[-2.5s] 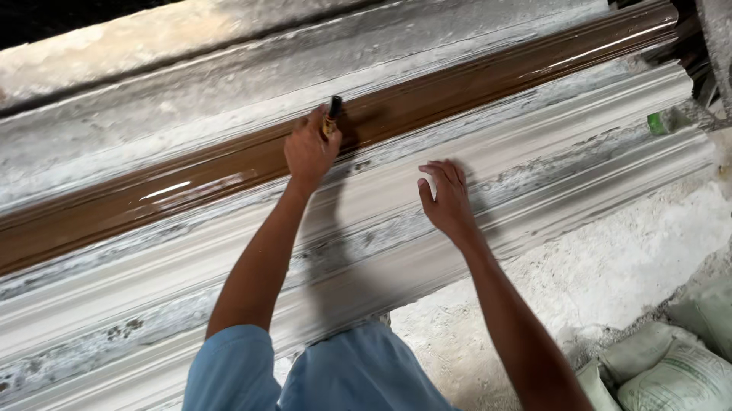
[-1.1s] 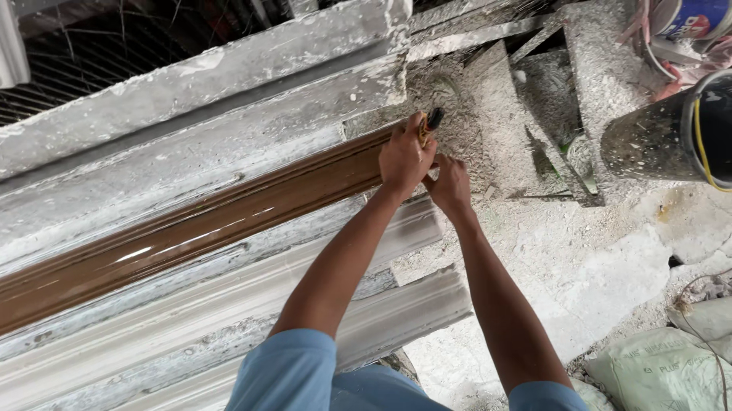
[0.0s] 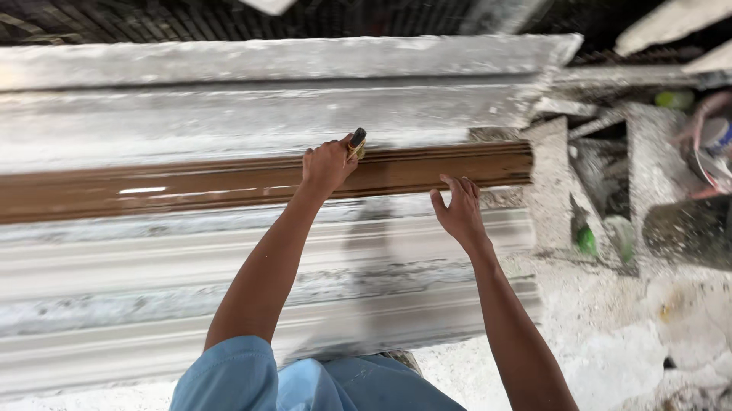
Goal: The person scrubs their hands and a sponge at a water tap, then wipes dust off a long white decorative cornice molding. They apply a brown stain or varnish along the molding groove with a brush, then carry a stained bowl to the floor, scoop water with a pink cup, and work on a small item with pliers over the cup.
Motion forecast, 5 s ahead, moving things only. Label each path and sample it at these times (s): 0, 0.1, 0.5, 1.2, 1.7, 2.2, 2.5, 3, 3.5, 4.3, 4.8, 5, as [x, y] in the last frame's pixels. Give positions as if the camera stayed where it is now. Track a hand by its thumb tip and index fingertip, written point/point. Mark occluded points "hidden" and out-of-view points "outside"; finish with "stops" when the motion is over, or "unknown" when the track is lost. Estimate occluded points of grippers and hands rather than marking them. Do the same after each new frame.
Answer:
paintbrush with black-tipped wooden handle: [356, 147] [317, 145] [146, 149] outside outside outside outside outside outside [235, 147] [360, 144] [419, 143]
left hand: [355, 158]/[351, 141] [315, 157]/[311, 143] [142, 159]/[141, 145] outside outside outside outside outside outside [240, 156]/[238, 141] [366, 156]/[360, 142] [424, 152]/[418, 136]
right hand: [432, 192]/[441, 176] [392, 188]/[401, 170] [199, 187]/[219, 166] [55, 162]/[103, 160] outside outside outside outside [26, 310]/[40, 295] [302, 328]/[312, 313] [409, 282]/[412, 269] [455, 273]/[455, 260]

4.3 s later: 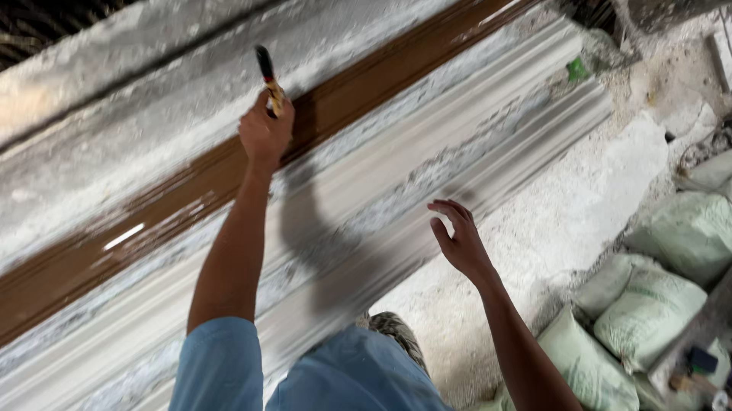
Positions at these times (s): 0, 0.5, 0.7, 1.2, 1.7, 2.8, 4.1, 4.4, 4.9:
paintbrush with black-tipped wooden handle: [273, 91] [400, 22] outside outside [453, 25] outside outside outside outside
left hand: [286, 97]/[271, 86] [396, 43]/[379, 36] [446, 12]/[428, 3] outside [439, 48]/[427, 27] outside outside outside outside
right hand: [434, 218]/[431, 205] [497, 134]/[491, 125] [530, 107]/[521, 98] [579, 105]/[565, 99] [527, 99]/[515, 94] [166, 289]/[161, 277] outside outside outside

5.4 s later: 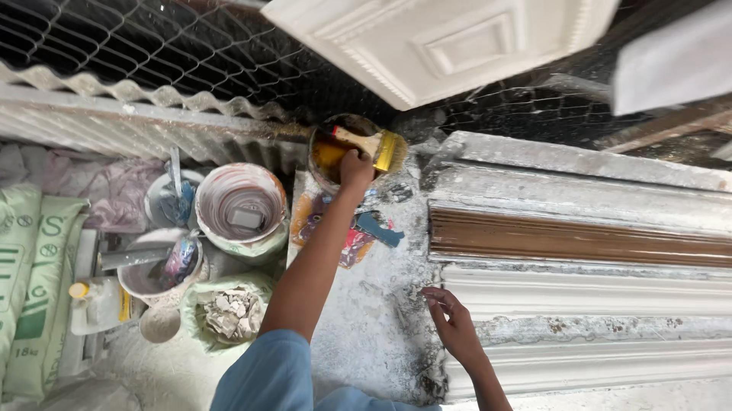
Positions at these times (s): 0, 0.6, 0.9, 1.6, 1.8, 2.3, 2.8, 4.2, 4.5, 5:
plaster-stained orange bucket: [240, 204] [240, 204] [235, 204] [194, 253] [257, 272] [291, 294] [220, 291] [337, 300] [343, 338] [440, 409]
small gray rectangular plastic tub: [245, 218] [245, 218] [239, 220] [194, 263] [249, 278] [275, 286] [351, 260] hidden [385, 257] [385, 257]
left hand: [372, 141]/[358, 138] [240, 232]/[239, 241] [241, 224]/[242, 237] [212, 327]/[217, 345] [254, 342]/[254, 364] [279, 355]/[280, 371] [221, 355]/[225, 371] [305, 373]/[297, 392] [252, 369]/[270, 368] outside
right hand: [431, 301]/[424, 292] [378, 297]/[371, 292] [389, 297]/[381, 293] [277, 299]/[273, 292] [282, 303]/[283, 298] [303, 309]/[302, 307] [375, 300]/[378, 294] [388, 333]/[395, 299] [404, 358]/[408, 318] outside/[479, 383]

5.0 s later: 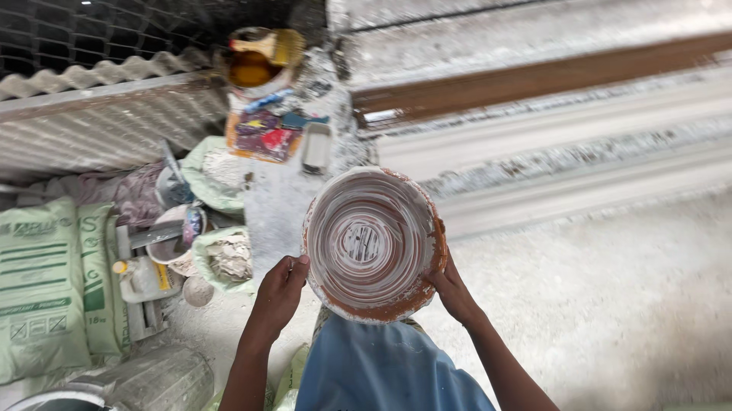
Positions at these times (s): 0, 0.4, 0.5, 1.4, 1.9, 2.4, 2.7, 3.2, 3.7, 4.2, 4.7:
plaster-stained orange bucket: [373, 244] [486, 314] [519, 338] [660, 310] outside outside outside outside outside outside outside
left hand: [305, 259]/[306, 279] [433, 304]/[415, 315] [471, 317]/[449, 323] [632, 262]/[599, 257] outside/[706, 258] outside outside outside outside outside outside
right hand: [429, 272]/[438, 238] [522, 363]/[537, 334] [548, 393]/[567, 369] [661, 365]/[678, 360] outside outside outside outside outside outside outside

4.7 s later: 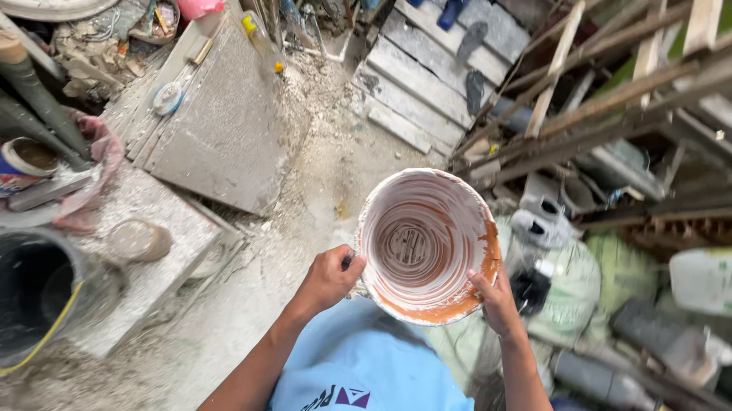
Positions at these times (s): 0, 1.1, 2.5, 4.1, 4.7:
plaster-stained orange bucket: [428, 247] outside [352, 91] [312, 140] [312, 140]
pink plastic dipper cup: [200, 7] [200, 7] [200, 7] [216, 27] [294, 76]
left hand: [363, 258]/[348, 270] outside [392, 96]/[396, 102] [220, 84]/[209, 76] [312, 87]/[315, 92]
right hand: [473, 273]/[478, 248] outside [333, 43]/[317, 56] [307, 46]/[295, 45] [286, 51]/[280, 52]

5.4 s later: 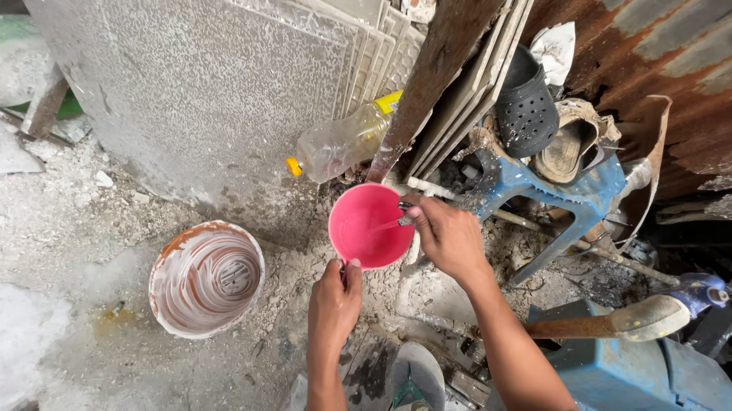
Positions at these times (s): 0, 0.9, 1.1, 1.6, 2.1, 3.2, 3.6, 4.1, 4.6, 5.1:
pink plastic dipper cup: [371, 226] [377, 225] [378, 224] [378, 222] [378, 223] [387, 229] [393, 234] [382, 231] stops
left hand: [355, 262]/[350, 279] [355, 268]/[357, 272] [358, 266]/[363, 274] [366, 260]/[365, 277] [362, 262]/[362, 276] [364, 269]/[362, 263] [364, 263]/[361, 268] [356, 258]/[354, 276] [364, 260]/[362, 279] [367, 259]/[366, 279]
right hand: [410, 208]/[406, 196] [433, 212]/[413, 197] stops

